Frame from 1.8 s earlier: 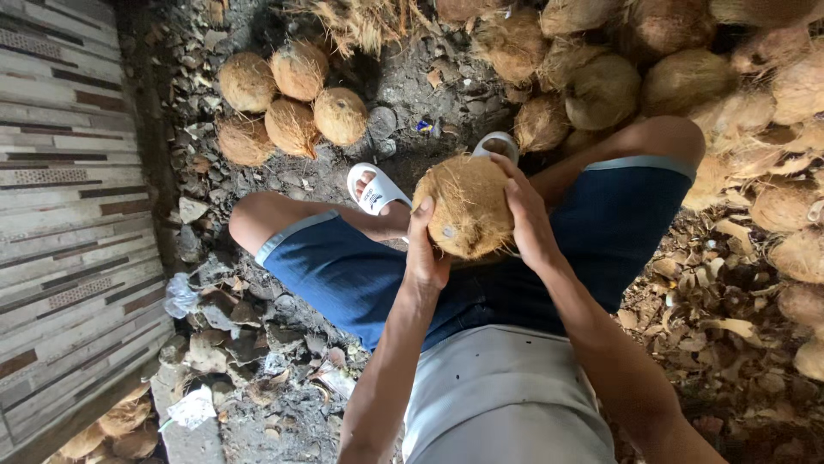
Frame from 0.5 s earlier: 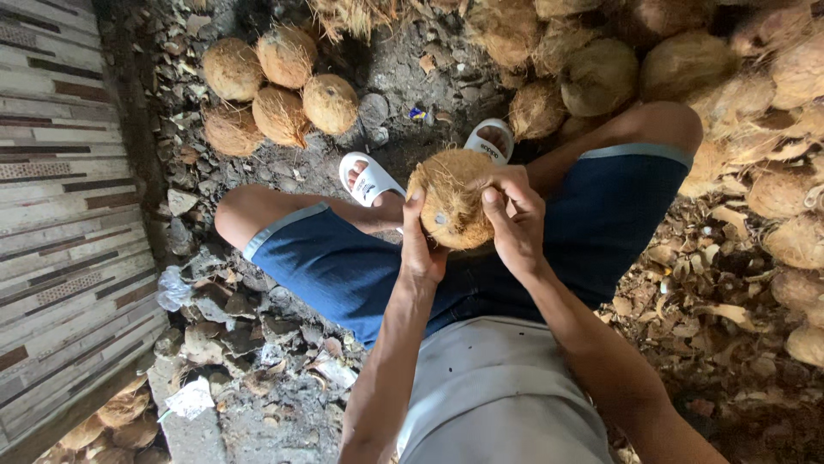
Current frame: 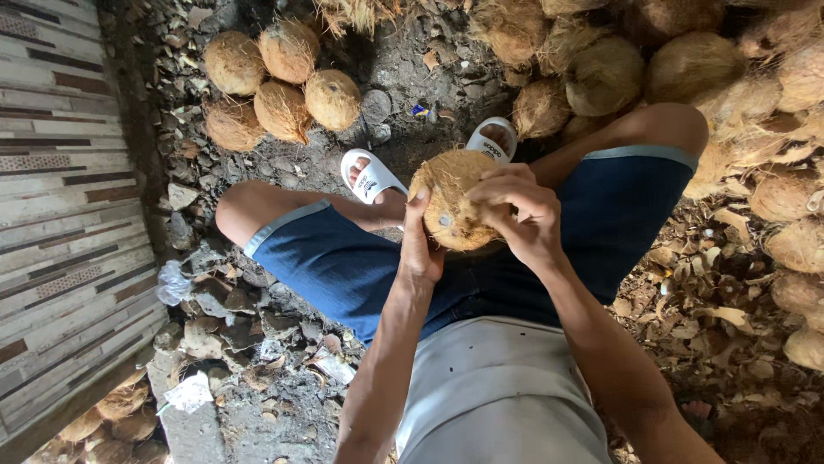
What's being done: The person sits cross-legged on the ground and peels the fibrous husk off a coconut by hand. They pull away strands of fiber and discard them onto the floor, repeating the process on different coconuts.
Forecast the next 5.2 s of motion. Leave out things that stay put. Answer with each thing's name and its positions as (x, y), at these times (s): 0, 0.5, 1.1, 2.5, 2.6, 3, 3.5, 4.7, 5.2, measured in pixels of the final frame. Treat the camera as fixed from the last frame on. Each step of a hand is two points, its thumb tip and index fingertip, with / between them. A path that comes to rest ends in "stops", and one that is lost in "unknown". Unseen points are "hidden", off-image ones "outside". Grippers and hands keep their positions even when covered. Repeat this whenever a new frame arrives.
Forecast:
peeled tan coconut with pale sprout: (457, 200) (465, 205) (466, 207) (475, 216) (472, 217) (463, 212) (458, 206) (472, 221) (451, 205)
tuft of husk fiber: hidden (489, 195) hidden (568, 128) (550, 134) hidden hidden hidden hidden
left hand: (429, 186)/(433, 187) (442, 188)/(436, 190) (442, 189)/(437, 187) (452, 202)/(444, 194) (448, 200)/(441, 191) (442, 194)/(432, 187) (432, 192)/(428, 187) (469, 196)/(440, 177) (410, 191)/(429, 187)
right hand: (475, 215)/(474, 199) (516, 179)/(501, 186) (482, 217)/(472, 209) (599, 125)/(575, 128) (576, 125)/(555, 133) (488, 176)/(507, 185) (571, 143)/(567, 198) (490, 164)/(472, 171) (540, 123)/(503, 131)

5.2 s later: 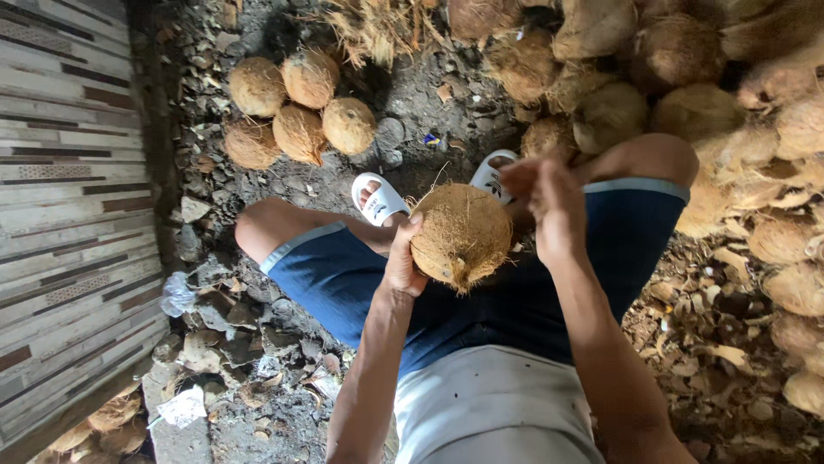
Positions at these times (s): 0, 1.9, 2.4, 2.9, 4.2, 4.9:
peeled tan coconut with pale sprout: (461, 235) hidden hidden hidden (466, 225) (447, 218)
right hand: (552, 166)/(516, 170) outside (376, 48)/(390, 1) (408, 76)/(419, 71) (517, 158)/(491, 157) (496, 218)/(498, 233)

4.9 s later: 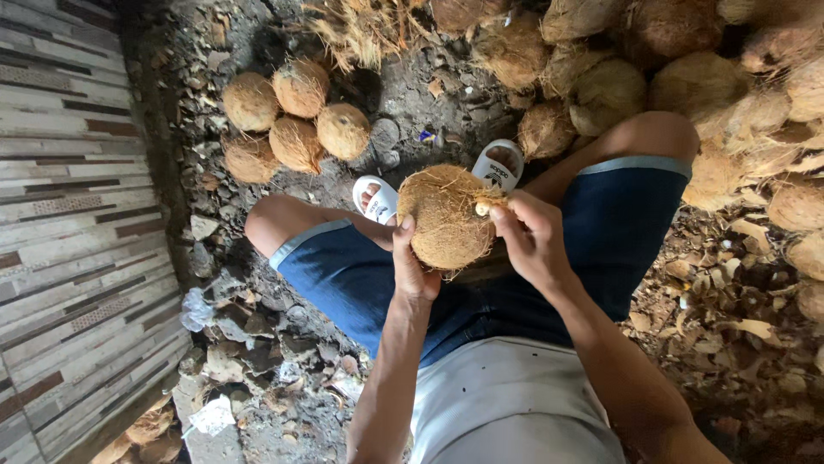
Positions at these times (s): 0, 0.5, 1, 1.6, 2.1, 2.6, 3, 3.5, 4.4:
left hand: (411, 213)/(413, 205) (416, 216)/(428, 209) (416, 219)/(429, 215) (419, 227)/(426, 214) (391, 213)/(412, 196) (395, 215)/(410, 202) (398, 216)/(405, 198) (422, 212)/(404, 192) (432, 226)/(419, 198)
right hand: (494, 215)/(498, 229) (489, 201)/(492, 214) (493, 200)/(496, 224) (489, 213)/(499, 236) (491, 205)/(492, 229) (479, 210)/(484, 207) (477, 202)/(460, 178) (462, 210)/(465, 198) (458, 214)/(455, 197)

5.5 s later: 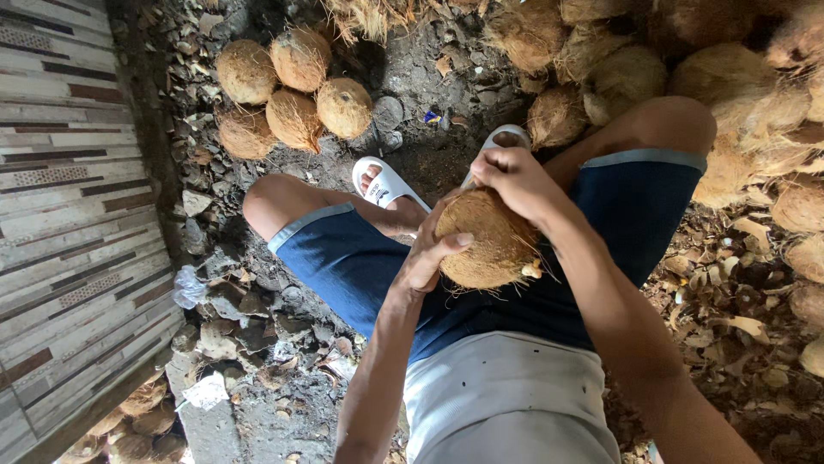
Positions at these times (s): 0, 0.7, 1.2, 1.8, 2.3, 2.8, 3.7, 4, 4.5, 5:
peeled tan coconut with pale sprout: (485, 240) (467, 233) (443, 206) (452, 209) (459, 218) (466, 222) (459, 220) (460, 222) (463, 221) (457, 219)
left hand: (492, 246)/(467, 199) (421, 217)/(453, 203) (388, 198)/(419, 184) (398, 203)/(431, 191) (417, 210)/(442, 201) (441, 215)/(452, 200) (438, 217)/(433, 189) (438, 217)/(431, 189) (465, 219)/(448, 177) (457, 220)/(436, 181)
right hand: (473, 172)/(477, 192) (538, 119)/(540, 133) (482, 202)/(483, 187) (535, 163)/(528, 184) (508, 169)/(502, 169) (478, 189)/(485, 192) (478, 210)/(493, 219) (476, 201)/(491, 215) (495, 198)/(496, 207) (513, 173)/(526, 192)

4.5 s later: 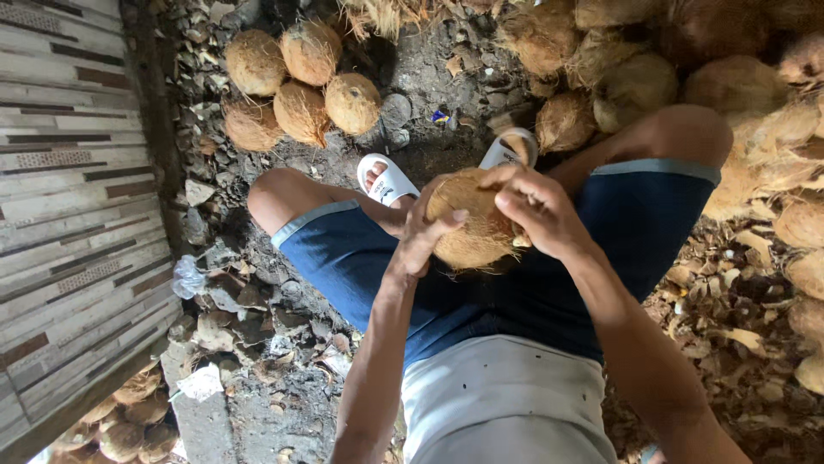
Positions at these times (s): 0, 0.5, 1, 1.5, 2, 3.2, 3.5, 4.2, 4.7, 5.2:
peeled tan coconut with pale sprout: (471, 220) (465, 218) (437, 189) (419, 162) (415, 161) (422, 183) (423, 166) (424, 168) (426, 158) (406, 92)
left hand: (474, 219)/(458, 175) (465, 219)/(445, 179) (438, 182)/(415, 150) (418, 140)/(399, 137) (406, 150)/(395, 146) (436, 156)/(424, 174) (401, 180)/(398, 166) (398, 149)/(390, 144) (413, 137)/(397, 152) (400, 91)/(387, 99)
right hand: (504, 199)/(505, 208) (524, 174)/(536, 194) (503, 139)/(499, 149) (451, 106)/(451, 101) (412, 23)/(413, 23) (378, 54)/outside (370, 24)/outside (443, 146)/(445, 164) (432, 141)/(449, 141) (410, 63)/(427, 81)

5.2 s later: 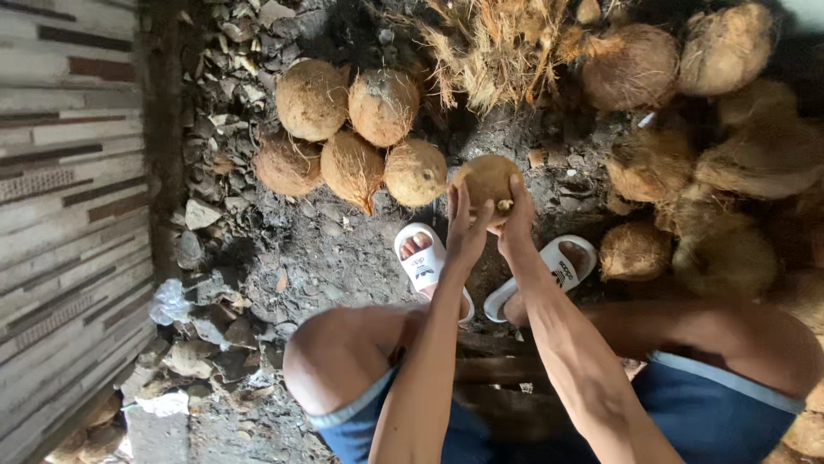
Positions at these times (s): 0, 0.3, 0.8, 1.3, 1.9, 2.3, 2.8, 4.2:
peeled tan coconut with pale sprout: (488, 189) (480, 164) (478, 150) stops
left hand: (491, 203)/(462, 188) (502, 195)/(469, 172) (512, 193)/(475, 175) (502, 195)/(475, 176) (503, 270)/(499, 270) (537, 315)/(523, 310) (516, 299)/(506, 316) (665, 81)/(627, 47)
right hand: (511, 174)/(513, 180) (508, 151)/(495, 166) (497, 133)/(488, 155) (509, 137)/(497, 160) (504, 252)/(496, 248) (558, 313)/(552, 299) (555, 308)/(550, 292) (668, 75)/(606, 94)

